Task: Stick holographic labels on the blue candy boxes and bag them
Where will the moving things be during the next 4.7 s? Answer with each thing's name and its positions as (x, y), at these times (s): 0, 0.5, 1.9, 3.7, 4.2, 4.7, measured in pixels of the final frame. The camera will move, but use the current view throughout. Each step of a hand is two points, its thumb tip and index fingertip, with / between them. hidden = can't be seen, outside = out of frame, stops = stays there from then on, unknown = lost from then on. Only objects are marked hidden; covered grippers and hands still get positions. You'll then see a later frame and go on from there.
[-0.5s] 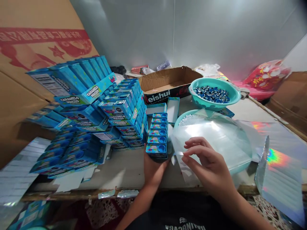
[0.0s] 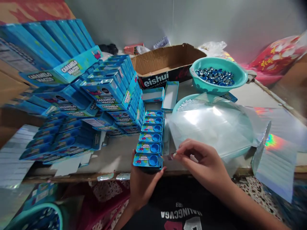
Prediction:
holographic label sheet: (275, 161) (275, 161) (275, 161) (275, 161) (268, 154) (302, 161)
holographic label strip: (166, 157) (157, 165) (157, 163) (150, 159) hidden hidden
right hand: (176, 156)/(177, 157) (169, 166)/(170, 168) (163, 161)/(169, 162) (171, 209)/(171, 192) (276, 169)/(286, 171) outside

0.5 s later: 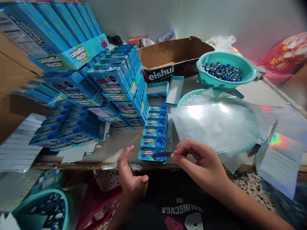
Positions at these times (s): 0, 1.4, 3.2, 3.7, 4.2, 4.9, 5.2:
holographic label sheet: (279, 158) (279, 158) (279, 158) (272, 152) outside outside outside
holographic label strip: (162, 155) (161, 154) (154, 153) stops
left hand: (148, 173)/(130, 148) (154, 147)/(152, 153) (151, 157)/(141, 131) unknown
right hand: (174, 156)/(175, 157) (167, 151)/(173, 153) (175, 195)/(175, 181) (279, 166)/(289, 169) outside outside outside

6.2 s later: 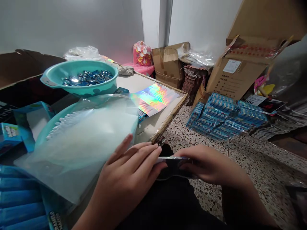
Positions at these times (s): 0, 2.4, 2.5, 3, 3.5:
holographic label sheet: (170, 163) (126, 115) stops
right hand: (181, 167)/(171, 165) (52, 196)/(19, 185) (52, 196)/(19, 185) unknown

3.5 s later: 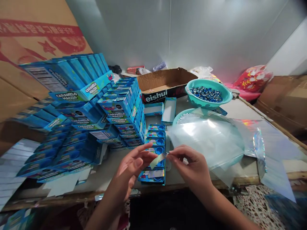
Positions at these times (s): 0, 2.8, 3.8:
holographic label sheet: (272, 161) (153, 100) (210, 157)
left hand: (146, 156)/(152, 145) (181, 169)/(174, 155) (176, 163)/(185, 155)
right hand: (169, 156)/(168, 157) (218, 161)/(203, 160) (207, 163)/(197, 156)

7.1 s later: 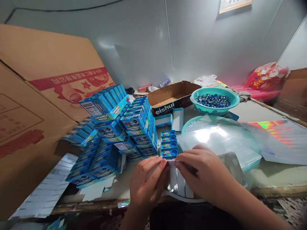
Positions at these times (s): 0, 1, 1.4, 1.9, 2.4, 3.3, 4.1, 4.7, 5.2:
holographic label sheet: (204, 176) (202, 169) (206, 173) (206, 169) (208, 172) (215, 150) (213, 156) (216, 161) (218, 167)
left hand: (162, 168)/(166, 161) (165, 162)/(162, 160) (164, 169)/(170, 162) (165, 170)/(169, 164) (162, 171)/(169, 167) (162, 158)/(162, 153) (176, 165)/(181, 166) (179, 171)/(179, 171) (185, 182)/(187, 188)
right hand: (178, 161)/(182, 173) (174, 167)/(171, 171) (176, 165)/(173, 174) (179, 167)/(174, 175) (176, 165)/(176, 176) (194, 132)/(188, 131) (193, 136)/(188, 135) (194, 139)/(188, 138) (193, 145)/(186, 145)

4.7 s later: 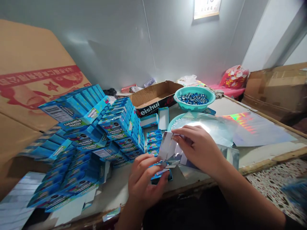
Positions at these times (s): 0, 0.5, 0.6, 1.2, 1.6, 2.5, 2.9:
left hand: (164, 169)/(164, 168) (170, 178)/(172, 183) (169, 175)/(173, 178) (166, 166)/(162, 160) (167, 162)/(162, 157) (169, 162)/(171, 168) (171, 172)/(176, 172)
right hand: (176, 136)/(170, 136) (176, 141)/(170, 142) (176, 141)/(170, 143) (173, 136)/(168, 136) stops

